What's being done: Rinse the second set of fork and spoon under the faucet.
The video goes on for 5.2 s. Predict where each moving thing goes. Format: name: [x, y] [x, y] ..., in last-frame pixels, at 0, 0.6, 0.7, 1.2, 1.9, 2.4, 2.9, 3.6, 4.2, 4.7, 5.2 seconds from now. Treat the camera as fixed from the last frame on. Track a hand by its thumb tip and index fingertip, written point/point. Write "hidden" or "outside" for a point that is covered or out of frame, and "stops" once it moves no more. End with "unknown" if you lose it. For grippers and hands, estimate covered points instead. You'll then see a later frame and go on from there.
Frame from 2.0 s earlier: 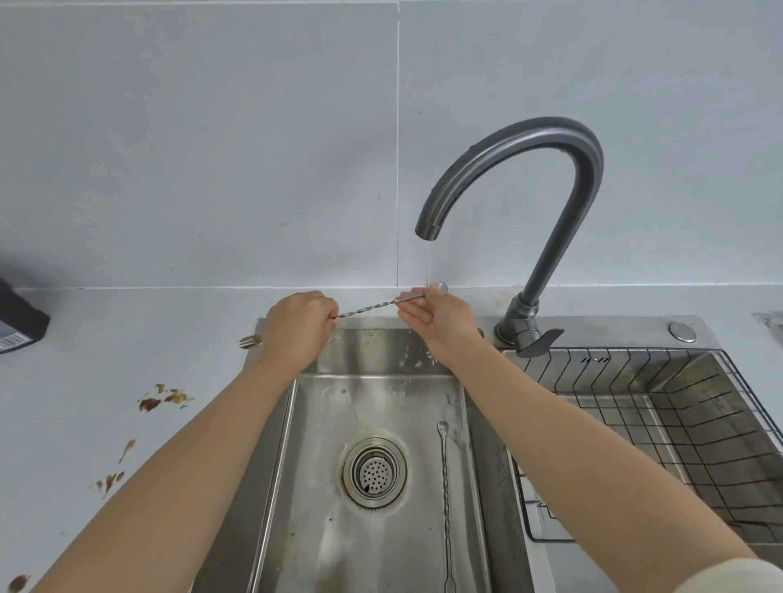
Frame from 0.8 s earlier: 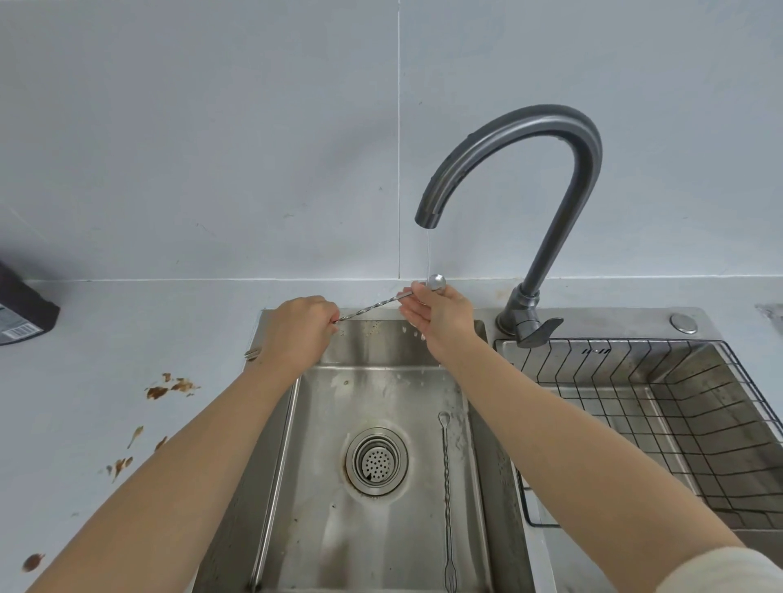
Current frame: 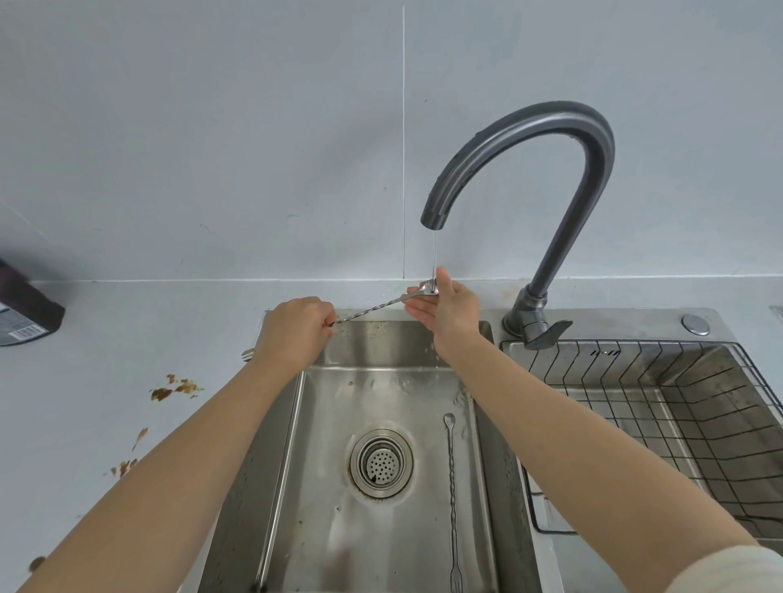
twisted metal bar spoon with fork end: [344, 320] [366, 307] [366, 304] [377, 306] [379, 301] [384, 302] [359, 312] [346, 301] [398, 288] [394, 282] [419, 270]
left hand: [327, 322]/[327, 323] [350, 305]/[350, 306] [347, 302]/[349, 303] [359, 304]/[360, 305] [367, 292]/[362, 297] [369, 295]/[364, 299] [347, 305]/[343, 308] [324, 293]/[324, 299] [360, 303]/[370, 304] [365, 306]/[373, 297] [439, 284]/[443, 282]
right hand: [439, 270]/[422, 285] [449, 264]/[430, 274] [431, 270]/[429, 271] [426, 274]/[424, 280] [418, 286]/[417, 282] [438, 276]/[421, 289] [433, 286]/[430, 286] [403, 289]/[419, 288] [430, 289]/[437, 304] [428, 286]/[417, 301] [445, 285]/[437, 308]

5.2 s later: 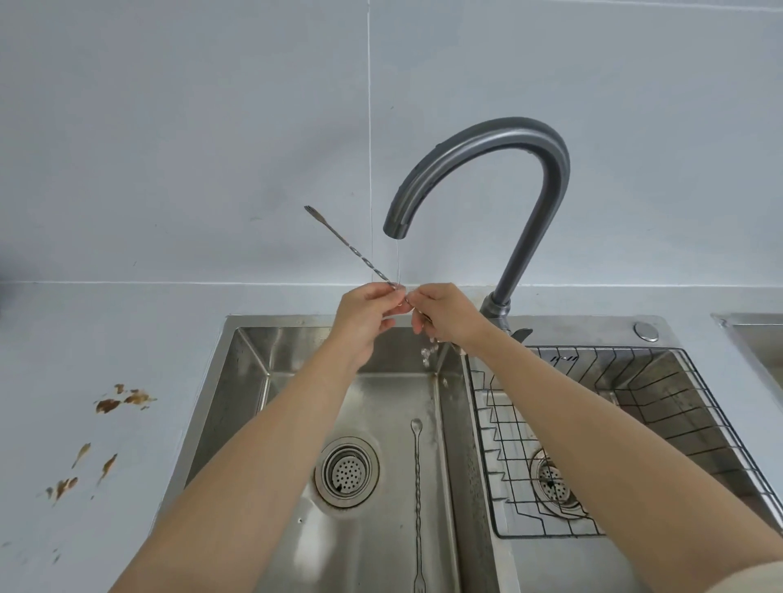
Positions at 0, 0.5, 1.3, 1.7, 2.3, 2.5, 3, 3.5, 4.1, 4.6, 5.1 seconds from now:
twisted metal bar spoon with fork end: [384, 278] [399, 299] [407, 323] [416, 330] [418, 334] [422, 339] [425, 353] [430, 360] [430, 367] [434, 375] [437, 380]
left hand: [404, 291]/[407, 290] [409, 303]/[413, 305] [395, 292]/[405, 303] [400, 288]/[407, 296] [394, 283]/[403, 294] [403, 294]/[402, 290] [403, 296]/[405, 297] [402, 291]/[406, 299] [405, 280]/[403, 300] [407, 293]/[406, 293] [400, 277]/[414, 295]
right hand: [410, 293]/[402, 316] [423, 322]/[419, 336] [423, 349]/[424, 360] [432, 354]/[427, 369] [426, 356]/[426, 366] [428, 362]/[433, 373] [433, 375]/[438, 387] [437, 382]/[438, 395] [442, 390]/[434, 406] [446, 401]/[437, 417] [448, 406]/[441, 423]

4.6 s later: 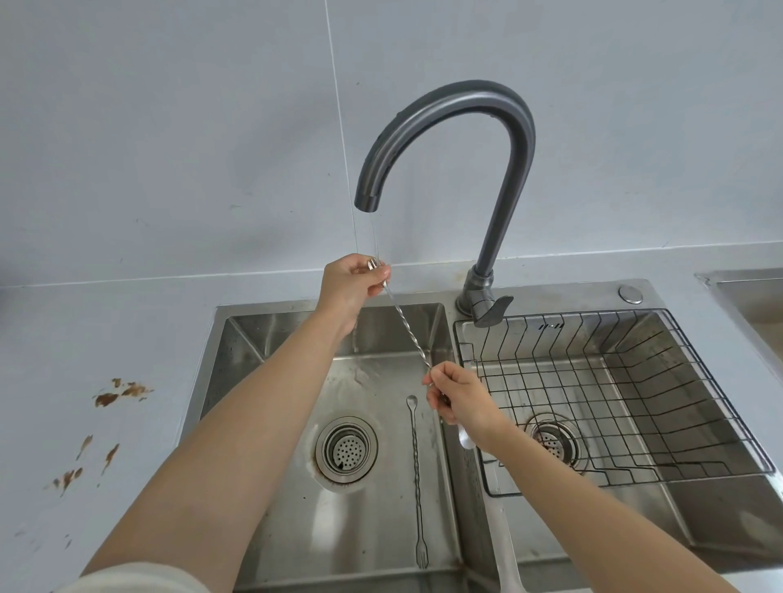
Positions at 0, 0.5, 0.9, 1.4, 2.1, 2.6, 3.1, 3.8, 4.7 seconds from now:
twisted metal bar spoon with fork end: [418, 347] [422, 351] [419, 352] [415, 348] [417, 347] [413, 347] [406, 322] [402, 298] [362, 247]
left hand: [388, 269]/[386, 269] [380, 253]/[394, 270] [380, 251]/[380, 263] [381, 252]/[384, 263] [384, 248]/[385, 254] [378, 237]/[389, 275] [377, 237]/[390, 276] [385, 242]/[386, 247] [355, 223]/[359, 226]
right hand: [433, 372]/[423, 387] [434, 377]/[427, 392] [430, 372]/[422, 389] [425, 368]/[418, 384] [424, 369]/[414, 390] [419, 364]/[411, 385] [415, 338]/[408, 362] [415, 314]/[408, 337] [372, 260]/[363, 278]

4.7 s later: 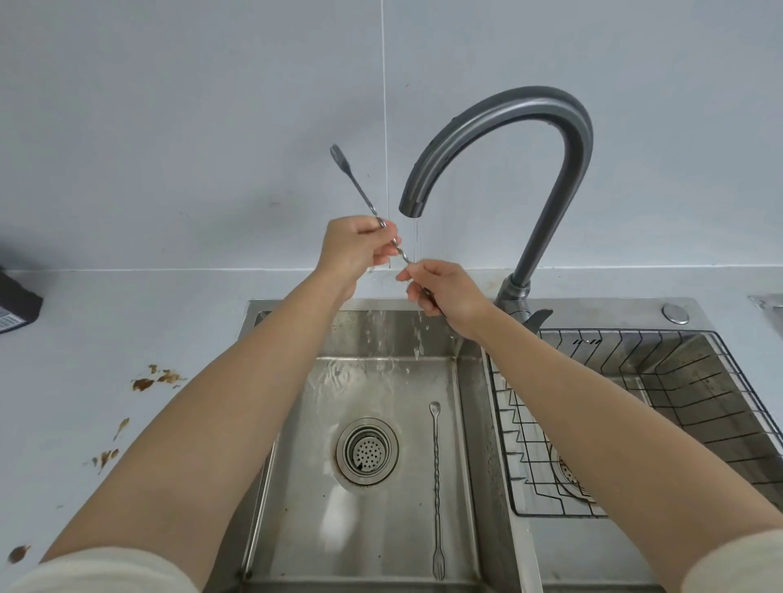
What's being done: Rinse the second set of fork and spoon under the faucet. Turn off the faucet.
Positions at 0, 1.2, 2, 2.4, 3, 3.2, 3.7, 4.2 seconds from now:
twisted metal bar spoon with fork end: [401, 252] [327, 217] [406, 409] [409, 482] [416, 481] stops
left hand: [395, 227]/[399, 230] [317, 193]/[321, 204] [408, 399]/[404, 389] [413, 470]/[409, 465] [399, 445]/[401, 466] [375, 396]/[369, 383] [444, 150]/[409, 73] [453, 157]/[455, 122]
right hand: [409, 265]/[400, 283] [390, 294]/[401, 295] [405, 443]/[415, 437] [412, 505]/[412, 506] [412, 479]/[418, 492] [422, 425]/[437, 417] [503, 312]/[530, 310] [498, 300]/[511, 300]

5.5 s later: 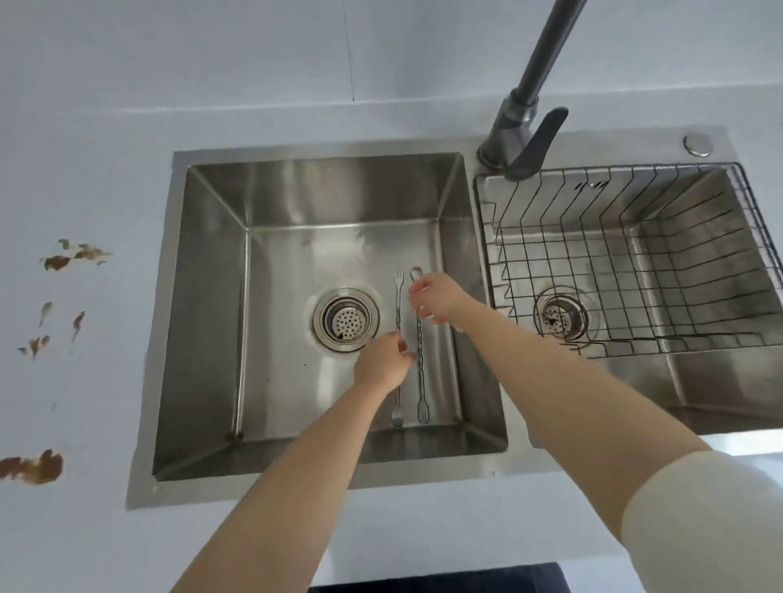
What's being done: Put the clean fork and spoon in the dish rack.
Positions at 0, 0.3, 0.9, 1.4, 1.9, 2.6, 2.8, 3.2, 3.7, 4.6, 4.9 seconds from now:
twisted metal bar spoon with fork end: [398, 346] [398, 346] [398, 346] [398, 346] [398, 346] [398, 346] [398, 346] [398, 346] [398, 346] [384, 338] [392, 292]
twisted metal bar spoon with fork end: [420, 346] [420, 346] [417, 339] [440, 263] [635, 265] [591, 313] [594, 314] stops
left hand: [414, 351]/[406, 353] [419, 362]/[414, 366] [420, 356]/[418, 362] [418, 286]/[423, 285] [594, 267]/[594, 271] [572, 308]/[572, 313] [571, 310]/[568, 315] [524, 246]/[510, 240] [388, 357]/[388, 355] [368, 353]/[368, 346] [353, 294]/[361, 291]
right hand: [415, 299]/[410, 301] [420, 331]/[417, 335] [419, 328]/[421, 335] [456, 249]/[466, 264] [646, 272]/[664, 277] [625, 304]/[611, 308] [630, 317]/[640, 311] [586, 239]/[577, 246] [408, 307]/[391, 306] [398, 300]/[388, 303] [463, 272]/[423, 261]

